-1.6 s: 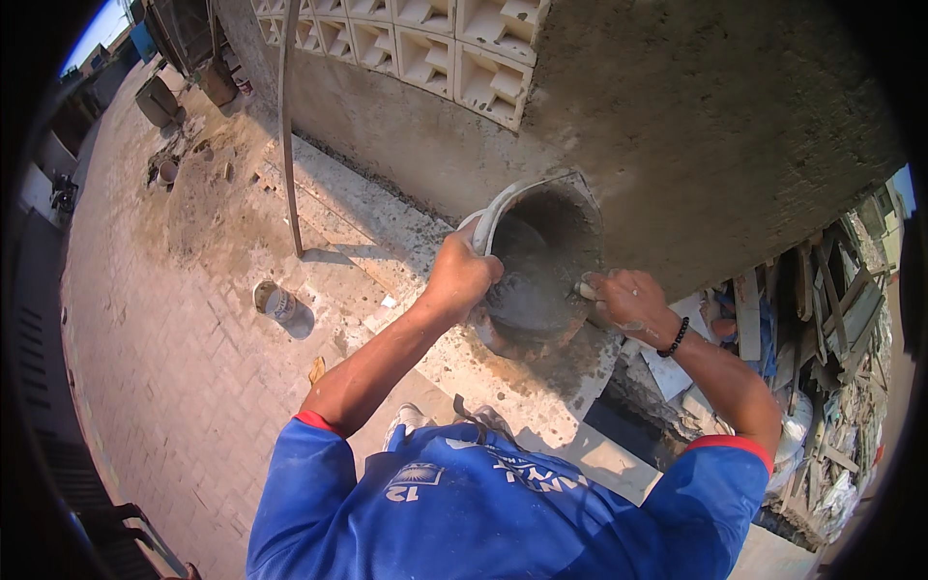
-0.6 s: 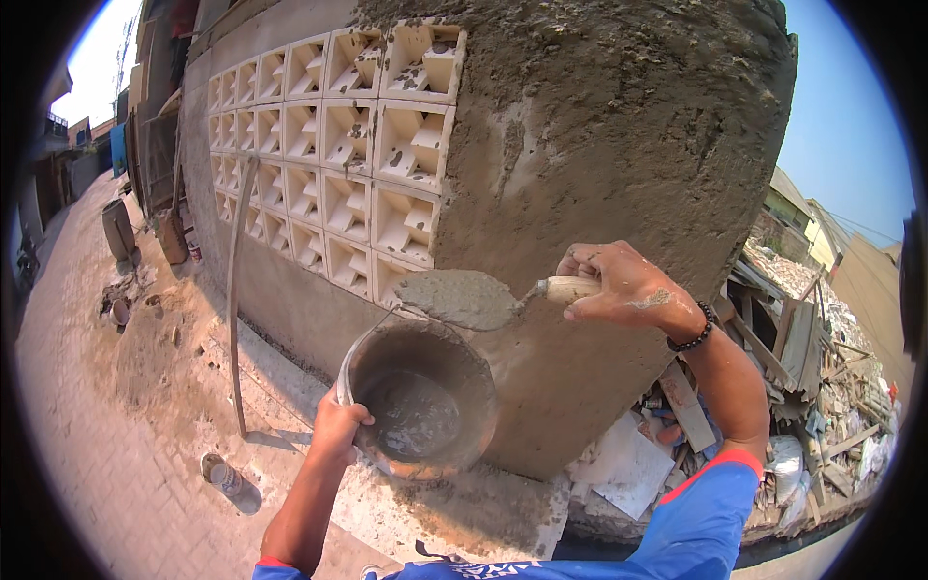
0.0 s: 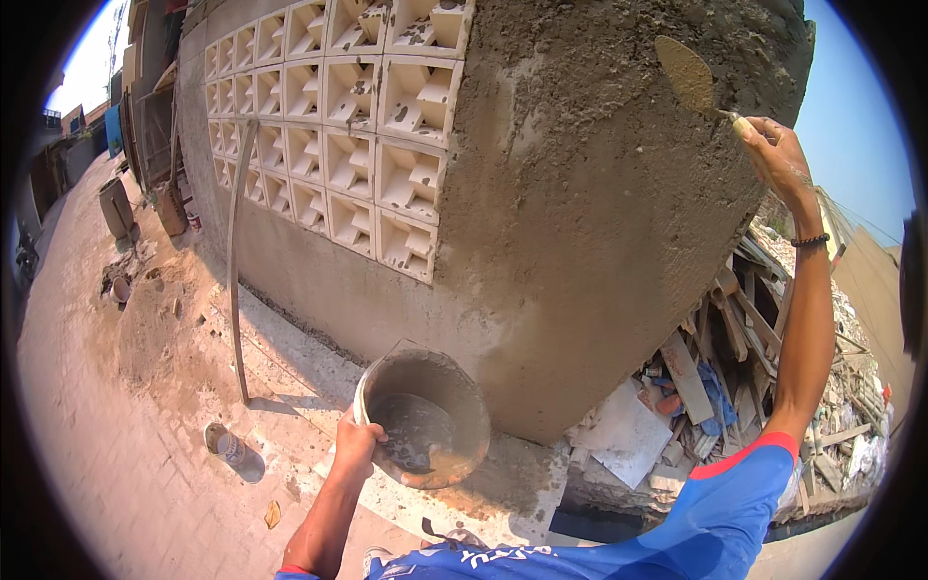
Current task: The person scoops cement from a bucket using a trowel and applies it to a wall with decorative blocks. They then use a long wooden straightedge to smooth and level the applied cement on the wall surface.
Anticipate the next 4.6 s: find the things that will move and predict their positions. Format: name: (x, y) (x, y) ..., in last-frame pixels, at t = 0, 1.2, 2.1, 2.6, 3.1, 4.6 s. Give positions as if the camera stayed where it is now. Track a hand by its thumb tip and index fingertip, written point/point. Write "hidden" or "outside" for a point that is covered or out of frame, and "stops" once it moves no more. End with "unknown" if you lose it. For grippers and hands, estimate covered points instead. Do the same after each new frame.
white plastic cement bucket: (422, 418) (448, 454) (450, 460) (481, 486) (482, 513) (464, 529)
wooden-handled steel trowel: (703, 96) (485, 447) (728, 81) (540, 464) (493, 518) (777, 90)
left hand: (383, 435)/(380, 398) (400, 473)/(399, 422) (414, 487)/(404, 453) (448, 500)/(443, 460) (447, 523)/(449, 481) (440, 565)/(413, 533)
right hand: (739, 132)/(738, 123) (553, 465)/(539, 434) (763, 125)/(756, 115) (578, 463)/(564, 453) (529, 533)/(515, 509) (797, 127)/(790, 119)

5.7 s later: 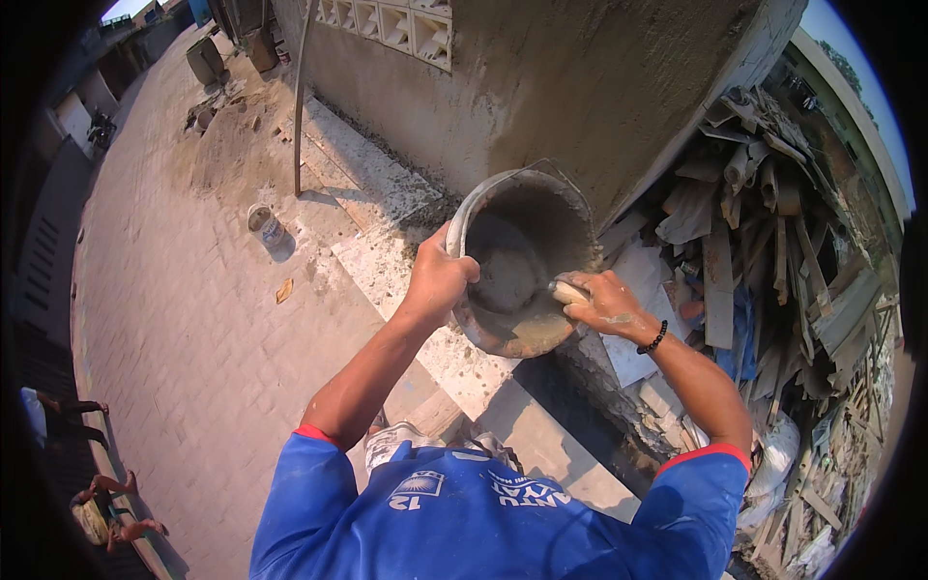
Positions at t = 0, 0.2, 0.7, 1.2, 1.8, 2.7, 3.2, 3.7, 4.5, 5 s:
white plastic cement bucket: (521, 262) (516, 238) (474, 243) (446, 314) (446, 385) (480, 341) (516, 275) (536, 295) (594, 274) (566, 249)
wooden-handled steel trowel: (548, 287) (543, 243) outside (728, 41) (491, 370) (521, 352) outside hidden (603, 295) (603, 244)
left hand: (472, 272)/(476, 224) (462, 257)/(464, 206) (419, 278)/(411, 227) (405, 344)/(395, 301) (408, 394)/(412, 342) (419, 366)/(414, 303) (465, 318)/(449, 264) (500, 329)/(474, 289) (563, 296)/(551, 242) (529, 285)/(507, 236)
right hand: (572, 310)/(563, 283) (610, 274)/(599, 239) unknown

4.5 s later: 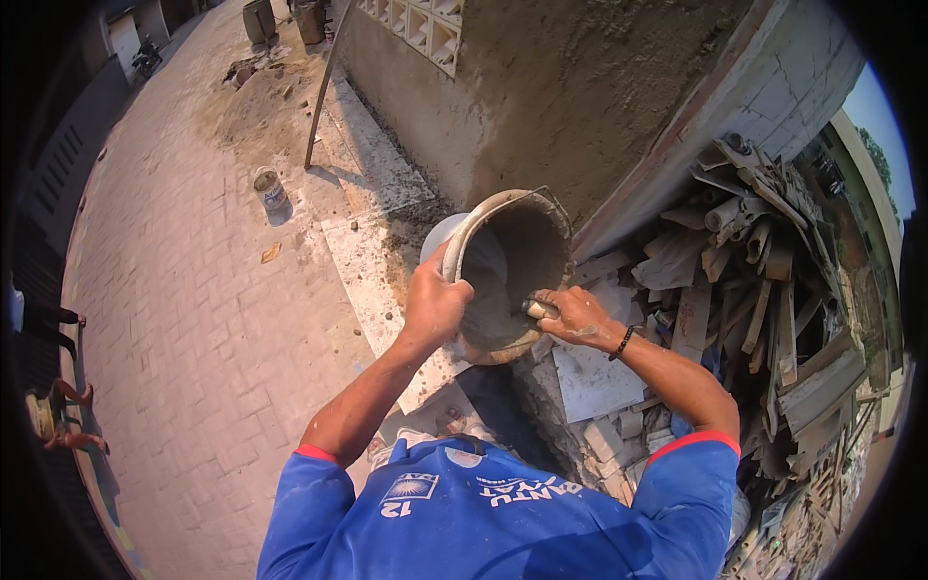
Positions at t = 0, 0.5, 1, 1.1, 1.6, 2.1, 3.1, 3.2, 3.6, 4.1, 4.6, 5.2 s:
white plastic cement bucket: (502, 275) (479, 247) (429, 269) (431, 276) (433, 295) (459, 297) (427, 300) (413, 308) (381, 337) (421, 343) (395, 341) (363, 336)
wooden-handled steel trowel: (525, 307) (517, 248) (567, 81) (647, 35) (567, 193) (496, 291) (468, 298) (460, 298) (616, 185) (468, 337) (440, 372) (398, 338)
left hand: (463, 289)/(466, 237) (432, 271)/(427, 224) (387, 295)/(379, 254) (390, 307)/(385, 269) (397, 316)/(387, 279) (427, 312)/(426, 265) (391, 322)/(386, 291) (381, 330)/(373, 299) (355, 362)/(346, 331) (393, 362)/(388, 328) (374, 370)/(375, 322) (335, 360)/(330, 333)
right hand: (549, 321)/(539, 293) (580, 279)/(572, 244) (664, 104)/(654, 100) (713, 60)/(719, 64) (648, 223)/(632, 187) (526, 299)/(522, 288) (517, 328)/(516, 302) (514, 329)/(516, 303) (618, 195)/(625, 192) (512, 351)/(511, 337) (458, 385)/(455, 371) (441, 365)/(440, 340)

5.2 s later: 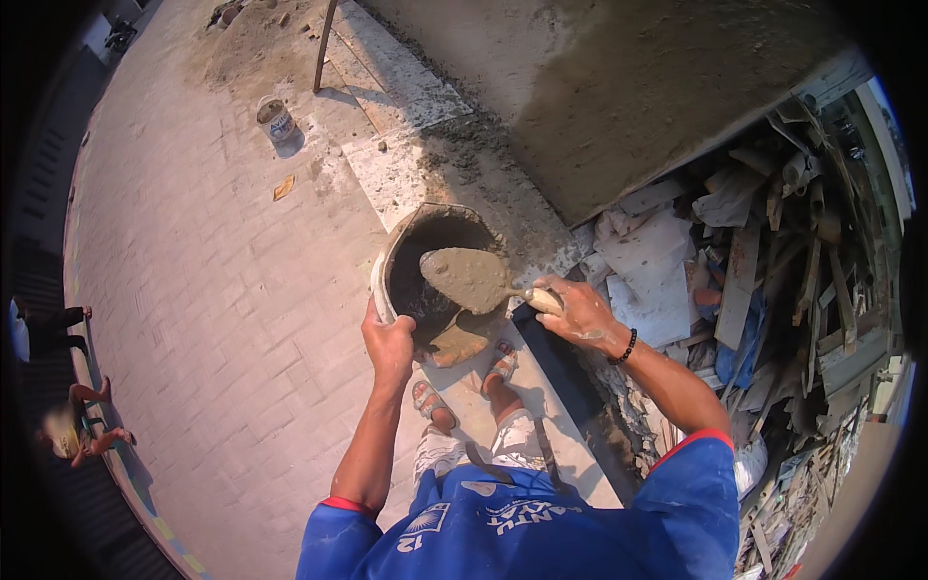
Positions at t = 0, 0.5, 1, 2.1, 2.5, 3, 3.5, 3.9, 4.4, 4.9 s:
white plastic cement bucket: (441, 284) (431, 318) (478, 299) (439, 299) (432, 306) (464, 284) (443, 269) (413, 272) (404, 310) (436, 321)
wooden-handled steel trowel: (487, 284) (626, 175) (528, 286) (491, 274) (632, 139) (506, 261) (494, 278) (426, 285) (462, 216) (550, 158)
left hand: (408, 321)/(395, 284) (411, 347)/(396, 322) (454, 323)/(441, 291) (418, 326)/(408, 301) (415, 332)/(405, 311) (441, 311)/(430, 281) (423, 313)/(418, 265) (380, 310)/(367, 273) (392, 342)/(375, 322) (428, 349)/(409, 336)
right hand: (545, 316)/(541, 285) (629, 187)/(637, 179) (566, 296)/(559, 278) (538, 301)/(539, 277) (631, 146)/(641, 138) (543, 274)/(538, 265) (507, 288)/(508, 275) (472, 309)/(463, 286) (510, 233)/(505, 215) (579, 176)/(579, 166)

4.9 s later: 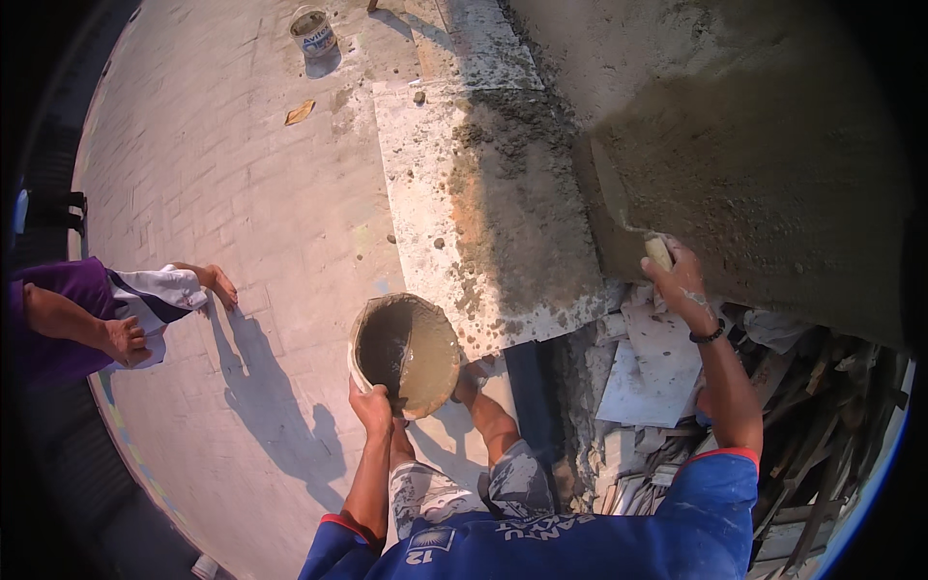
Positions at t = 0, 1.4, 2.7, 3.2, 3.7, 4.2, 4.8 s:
white plastic cement bucket: (403, 355) (379, 220) (327, 213) (404, 213) (431, 171) (412, 212) (432, 262)
wooden-handled steel trowel: (624, 215) (444, 237) (675, 210) (470, 308) (413, 189) (433, 236) (533, 278)
left hand: (383, 388)/(367, 363) (333, 249)/(348, 181) (277, 225)/(291, 190) (340, 224)/(361, 182) (326, 179)/(371, 122) (334, 210)/(374, 152) (373, 258)/(420, 180)
right hand: (650, 261)/(655, 243) (451, 254)/(467, 250) (681, 249)/(694, 242) (444, 396)/(454, 368) (379, 243)/(425, 204) (407, 300)/(448, 276) (520, 324)/(544, 323)

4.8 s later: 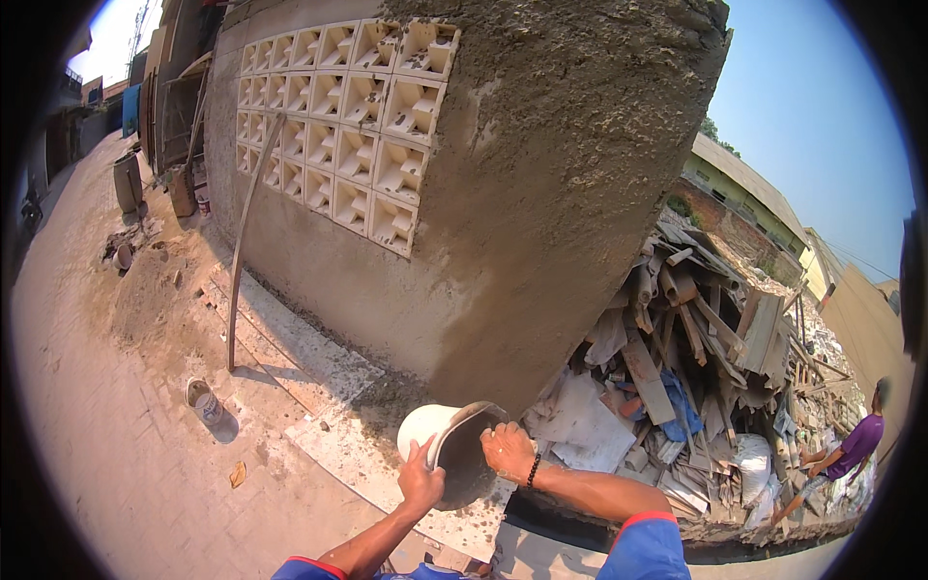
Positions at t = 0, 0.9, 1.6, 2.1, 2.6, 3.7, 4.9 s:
white plastic cement bucket: (455, 452) (451, 432) (406, 426) (395, 476) (435, 476) (466, 446) (411, 408)
wooden-handled steel trowel: (481, 432) (467, 470) (456, 435) (518, 434) (572, 380) (486, 422) (442, 394)
left hand: (436, 471)/(431, 435) (429, 463)/(430, 425) (379, 450)/(368, 426) (374, 499)/(356, 476) (418, 499)/(399, 481) (445, 462)/(433, 431) (383, 440)/(368, 404)
right hand: (492, 444)/(497, 439) (467, 471)/(465, 468) (500, 450)/(490, 437) (568, 432)/(562, 421) (605, 394)/(606, 392) (513, 443)/(496, 429) (455, 407)/(456, 400)

